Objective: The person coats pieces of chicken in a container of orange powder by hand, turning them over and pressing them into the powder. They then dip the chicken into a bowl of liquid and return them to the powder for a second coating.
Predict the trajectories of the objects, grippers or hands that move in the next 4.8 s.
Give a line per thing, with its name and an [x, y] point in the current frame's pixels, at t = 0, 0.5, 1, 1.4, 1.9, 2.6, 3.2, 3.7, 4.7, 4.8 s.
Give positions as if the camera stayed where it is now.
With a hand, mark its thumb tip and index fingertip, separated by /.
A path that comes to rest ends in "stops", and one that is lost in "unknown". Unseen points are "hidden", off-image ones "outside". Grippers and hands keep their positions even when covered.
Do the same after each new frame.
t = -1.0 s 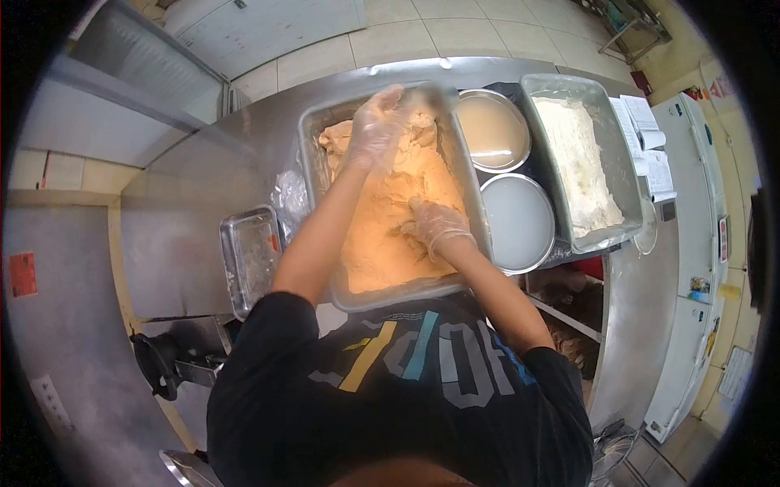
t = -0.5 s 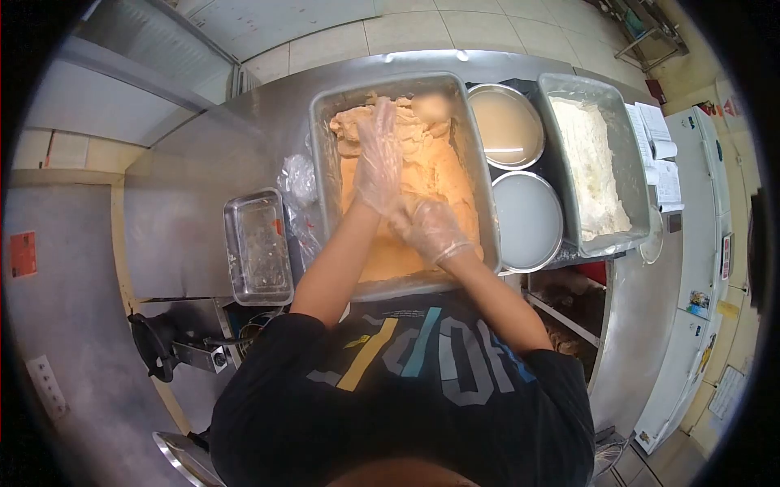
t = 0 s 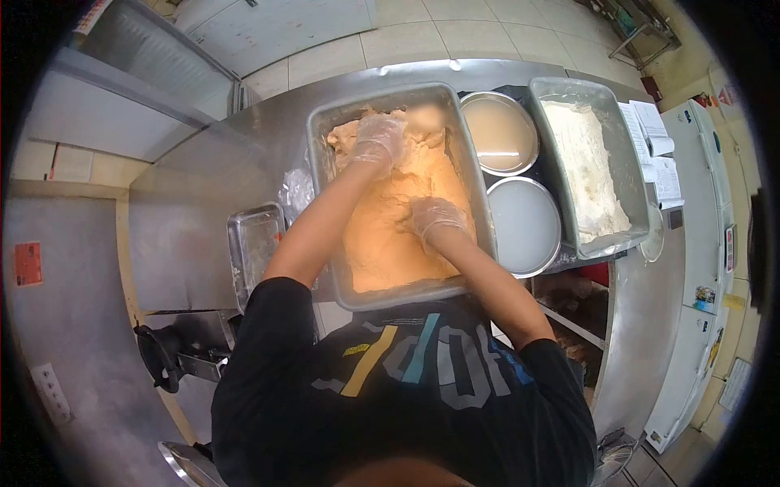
large coated chicken piece: [392, 144] [391, 138] [417, 148] [423, 144] [400, 148] stops
small coated chicken piece: [406, 223] [406, 223] [420, 217] [420, 219] [418, 216] [408, 212] [405, 232] [383, 213] [406, 218] [405, 220]
small coated chicken piece: hidden hidden hidden hidden hidden [444, 222] [434, 226] [423, 201] [500, 118] [498, 120]
left hand: [402, 143]/[398, 129] [410, 122]/[395, 130] [429, 125]/[410, 118] [432, 119]/[421, 110] [417, 186]/[418, 165] [408, 203]/[407, 193] [426, 228]/[430, 213] [398, 213]/[394, 189] [409, 232]/[410, 227] [408, 228]/[411, 221]
right hand: [412, 218]/[418, 210] [407, 226]/[427, 209] [434, 224]/[437, 222] [437, 231]/[435, 225] [435, 229]/[443, 223] [443, 217]/[448, 215] [439, 254]/[441, 239] [415, 212]/[428, 205] [494, 119]/[500, 115] [495, 120]/[501, 112]

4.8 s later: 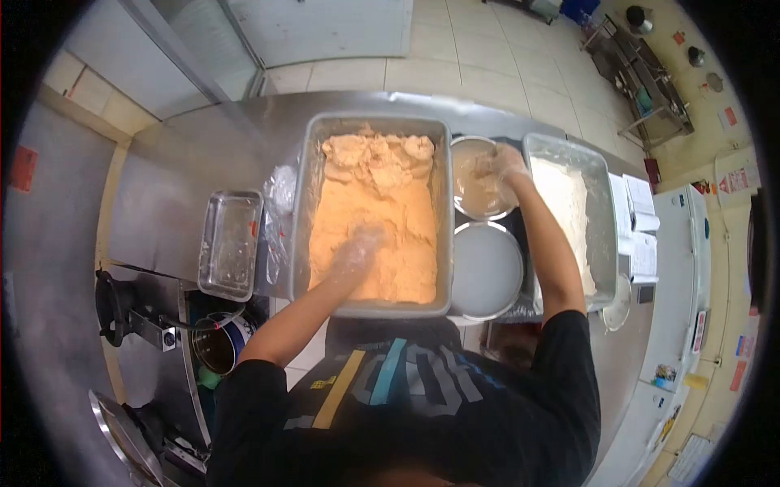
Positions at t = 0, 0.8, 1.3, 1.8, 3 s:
small coated chicken piece: [370, 235] [381, 235] [369, 241] [357, 232] [360, 208]
small coated chicken piece: [485, 166] [475, 183] [470, 188] [475, 188] [483, 172]
left hand: [373, 247]/[378, 241] [368, 245]/[387, 231] [375, 258]/[380, 247] [368, 253]/[368, 235] [375, 225]/[367, 215]
right hand: [482, 165]/[490, 159] [473, 179]/[477, 175] [463, 183]/[472, 182] [475, 192]/[477, 186] [484, 169]/[486, 167]

